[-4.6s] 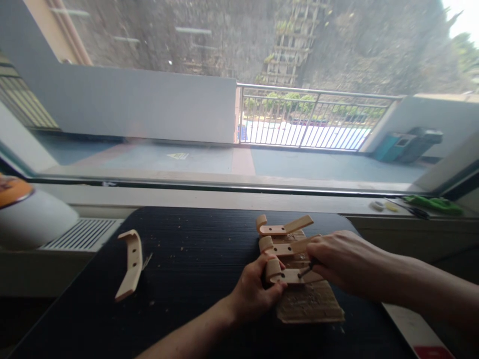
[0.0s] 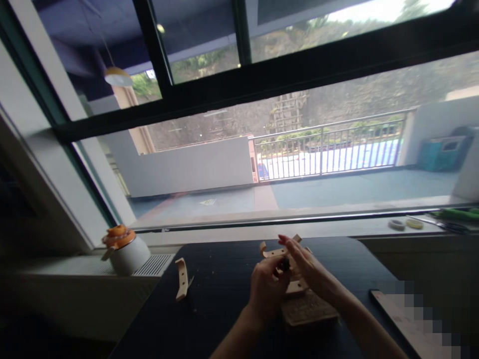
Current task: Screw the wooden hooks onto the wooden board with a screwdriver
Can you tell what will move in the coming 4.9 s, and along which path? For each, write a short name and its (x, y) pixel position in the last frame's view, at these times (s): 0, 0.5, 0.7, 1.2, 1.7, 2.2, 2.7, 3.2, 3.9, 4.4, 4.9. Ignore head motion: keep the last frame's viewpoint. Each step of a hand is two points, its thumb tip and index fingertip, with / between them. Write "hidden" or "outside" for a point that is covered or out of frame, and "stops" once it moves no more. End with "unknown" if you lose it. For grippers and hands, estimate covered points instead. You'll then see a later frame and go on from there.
left hand: (288, 270)/(291, 263) (285, 274)/(287, 260) (286, 271)/(287, 260) (285, 263)/(286, 251) (284, 264)/(285, 256) (283, 260)/(286, 252) (283, 259)/(286, 247) (284, 261)/(286, 252) (284, 263)/(280, 255) (284, 261)/(284, 254) (280, 256)/(279, 250)
right hand: (291, 240)/(281, 236) (316, 274)/(313, 266) (317, 275)/(313, 271) (317, 276)/(313, 273) (317, 276)/(312, 273) (317, 276)/(312, 274) (317, 276)/(312, 273) (311, 272)/(313, 277) (310, 271)/(312, 279) (310, 271)/(312, 279) (311, 295)/(305, 280)

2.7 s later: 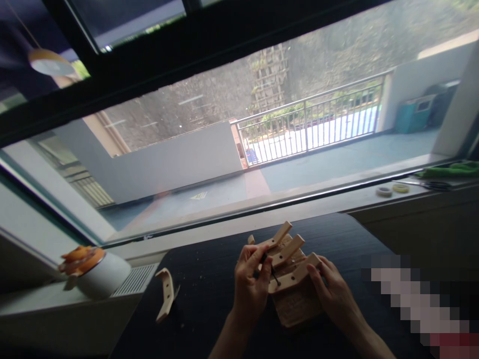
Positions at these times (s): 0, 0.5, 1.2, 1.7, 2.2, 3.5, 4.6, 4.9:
small black-handled screwdriver: (268, 265) (268, 266) (269, 265) (269, 264) (267, 263) (246, 258) stops
wooden board with hooks: (293, 283) (294, 283) (294, 283) (294, 283) (294, 284) (272, 275) stops
left hand: (269, 258)/(272, 243) (271, 260)/(272, 249) (271, 261)/(265, 254) (271, 260)/(270, 253) (266, 254)/(265, 248) (247, 253)/(250, 243) (253, 255)/(250, 245) (253, 252)/(254, 243)
right hand: (309, 265)/(304, 262) (302, 262)/(305, 266) (302, 261)/(304, 268) (302, 261)/(304, 268) (304, 287)/(297, 269) (281, 278)/(280, 263) stops

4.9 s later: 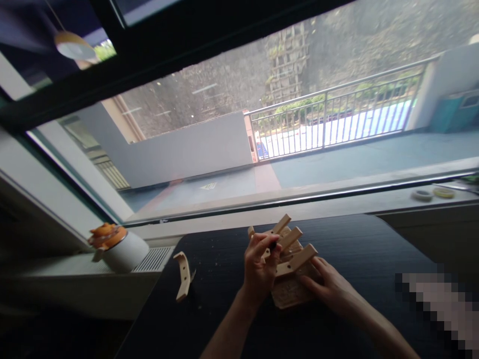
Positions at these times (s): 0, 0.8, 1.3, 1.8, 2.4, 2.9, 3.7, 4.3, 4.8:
small black-handled screwdriver: (272, 248) (266, 252) (265, 250) (264, 254) (264, 255) (268, 246) (272, 247) (271, 254) (270, 257)
left hand: (277, 246)/(280, 236) (267, 243)/(265, 241) (270, 245)/(267, 241) (270, 251)/(269, 240) (265, 247)/(270, 237) (273, 242)/(272, 237) (276, 247)/(277, 236) (269, 259)/(266, 250) (270, 278)/(265, 260)
right hand: (301, 275)/(299, 260) (301, 275)/(299, 259) (302, 275)/(298, 258) (302, 274)/(300, 258) (302, 274)/(300, 258) (303, 274)/(300, 258) (303, 274)/(302, 258) (272, 247)/(267, 252) (274, 250)/(275, 254)

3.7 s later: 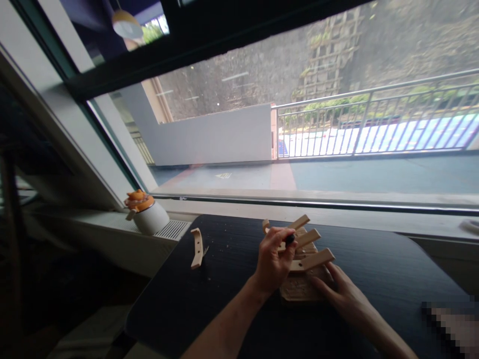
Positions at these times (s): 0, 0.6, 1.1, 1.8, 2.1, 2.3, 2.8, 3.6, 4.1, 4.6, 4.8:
small black-handled screwdriver: (290, 242) (288, 248) (286, 252) (280, 261) (281, 261) (281, 262) (281, 261) (281, 261) (280, 261) (283, 261) (284, 261)
left hand: (294, 243)/(297, 233) (284, 252)/(282, 244) (280, 271)/(277, 254) (290, 291)/(270, 248) (291, 294)/(273, 252) (292, 293)/(275, 253) stops
right hand: (315, 277)/(314, 262) (290, 242)/(284, 246) (292, 245)/(292, 250) (284, 253)/(287, 259) stops

